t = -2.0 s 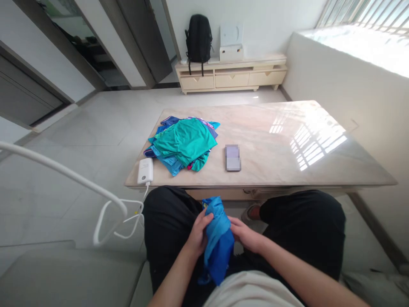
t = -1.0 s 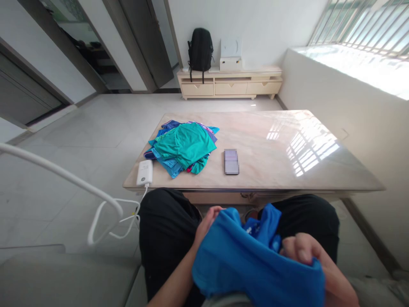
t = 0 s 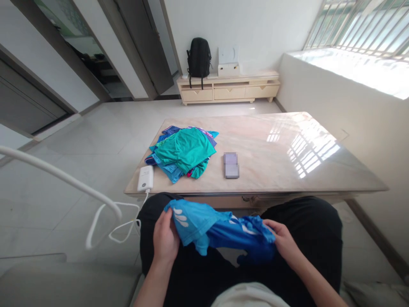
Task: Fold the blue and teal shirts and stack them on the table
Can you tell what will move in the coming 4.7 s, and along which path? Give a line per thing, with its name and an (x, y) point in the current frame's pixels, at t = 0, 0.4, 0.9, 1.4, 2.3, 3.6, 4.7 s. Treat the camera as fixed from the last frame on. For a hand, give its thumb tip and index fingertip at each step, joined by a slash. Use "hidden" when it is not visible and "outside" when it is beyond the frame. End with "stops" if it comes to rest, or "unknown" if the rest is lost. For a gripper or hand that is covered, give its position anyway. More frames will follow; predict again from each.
blue printed T-shirt: (222, 232) (248, 216) (249, 250) (253, 256) (250, 228) (244, 221) (246, 215)
left hand: (172, 207)/(178, 205) (191, 209)/(189, 204) (241, 279)/(247, 236) (230, 238)/(236, 236) (204, 220)/(214, 213) (199, 202)/(202, 201) (216, 195)/(216, 204)
right hand: (263, 224)/(259, 228) (309, 206)/(304, 194) (257, 298)/(235, 301) (267, 242)/(260, 237) (287, 219)/(276, 213) (284, 202)/(279, 202) (272, 195)/(276, 206)

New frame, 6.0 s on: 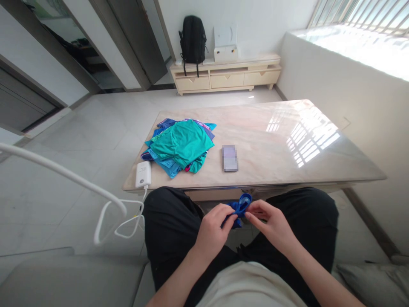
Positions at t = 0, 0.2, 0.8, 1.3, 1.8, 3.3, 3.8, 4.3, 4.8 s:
blue printed T-shirt: (241, 209) (241, 216) (230, 230) (234, 233) (237, 236) (287, 178) (270, 149) (267, 156) (268, 165)
left hand: (235, 216)/(237, 216) (236, 224)/(239, 225) (217, 212)/(216, 214) (232, 225)/(227, 224) (236, 225)/(231, 220) (233, 153)/(235, 152) (260, 142)/(260, 144) (260, 194)/(254, 188) (258, 201)/(256, 200)
right hand: (245, 215)/(244, 209) (245, 225)/(241, 194) (237, 221)/(234, 221) (232, 226)/(235, 223) (234, 223)/(234, 222) (335, 124)/(334, 121) (294, 123)/(293, 125) (282, 186)/(283, 186) (282, 195)/(282, 195)

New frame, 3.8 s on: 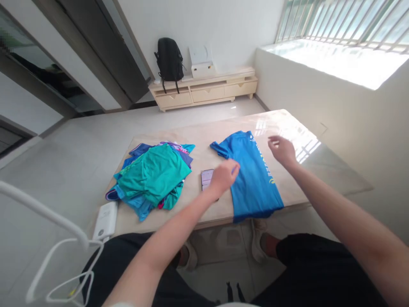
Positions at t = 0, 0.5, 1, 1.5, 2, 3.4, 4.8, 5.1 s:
blue printed T-shirt: (251, 175) (250, 179) (251, 191) (263, 224) (265, 184) (265, 270) (257, 246) (260, 197)
left hand: (238, 169)/(239, 169) (248, 226)/(242, 216) (245, 238)/(245, 233) (258, 288)/(244, 245) (240, 160)/(246, 159) outside/(246, 289) (228, 282)/(241, 281) (238, 156)/(239, 157)
right hand: (272, 142)/(271, 143) (272, 209)/(273, 209) (272, 224)/(273, 221) (303, 258)/(301, 233) unknown

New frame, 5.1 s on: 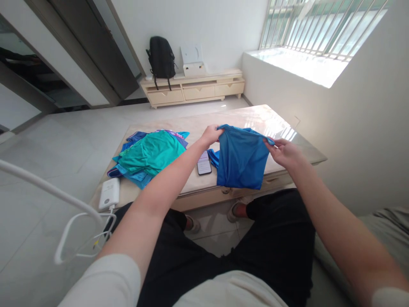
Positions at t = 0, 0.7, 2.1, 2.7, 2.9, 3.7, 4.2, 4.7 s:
blue printed T-shirt: (241, 158) (234, 158) (256, 196) (248, 98) (241, 134) (248, 153) (249, 151) (254, 140)
left hand: (224, 129)/(225, 132) (225, 181)/(227, 177) (225, 174)/(223, 163) (226, 110)/(231, 108) (230, 154)/(231, 155) (209, 212)/(211, 214) (193, 222)/(197, 227) (189, 202)/(193, 204)
right hand: (271, 137)/(269, 132) (252, 175)/(258, 173) (281, 156)/(280, 153) (273, 98)/(275, 95) (260, 144)/(264, 141) (220, 153)/(220, 146) (221, 150)/(221, 143) (232, 139)/(232, 134)

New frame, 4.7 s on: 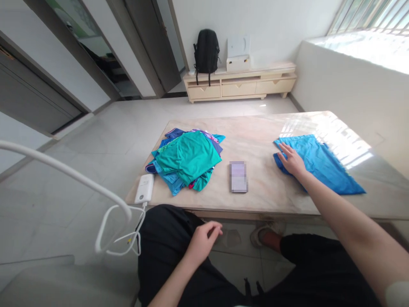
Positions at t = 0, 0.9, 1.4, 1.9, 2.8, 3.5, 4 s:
teal green T-shirt: (188, 157) (261, 272) (265, 294) (270, 235) (278, 288) (278, 306) (258, 275)
left hand: (220, 225)/(223, 226) outside (252, 262)/(250, 240) (237, 235)/(230, 230) (262, 302)/(268, 262) (266, 282)/(270, 283) (253, 281)/(263, 278)
right hand: (279, 154)/(279, 146) (252, 229)/(243, 229) (251, 237)/(247, 233) (291, 246)/(290, 241) outside (284, 281)/(281, 265) (253, 286)/(250, 257)

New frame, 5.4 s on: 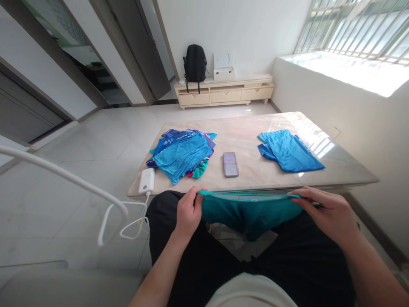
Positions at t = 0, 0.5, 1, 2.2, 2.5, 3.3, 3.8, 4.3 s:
teal green T-shirt: (249, 212) (253, 214) (264, 221) (253, 217) (258, 215) (245, 228) (250, 226) (244, 228)
left hand: (202, 193)/(207, 190) (205, 203)/(205, 203) (210, 210)/(207, 208) (210, 204)/(209, 202) (207, 194)/(209, 198) (246, 220)/(241, 224) (252, 230)/(251, 224) (247, 218)/(247, 219)
right hand: (292, 199)/(290, 197) (305, 194)/(303, 193) (306, 190)/(306, 200) (296, 201)/(293, 199) (294, 199)/(298, 198) (249, 224)/(246, 226) (253, 224)/(244, 230) (254, 226)/(253, 203)

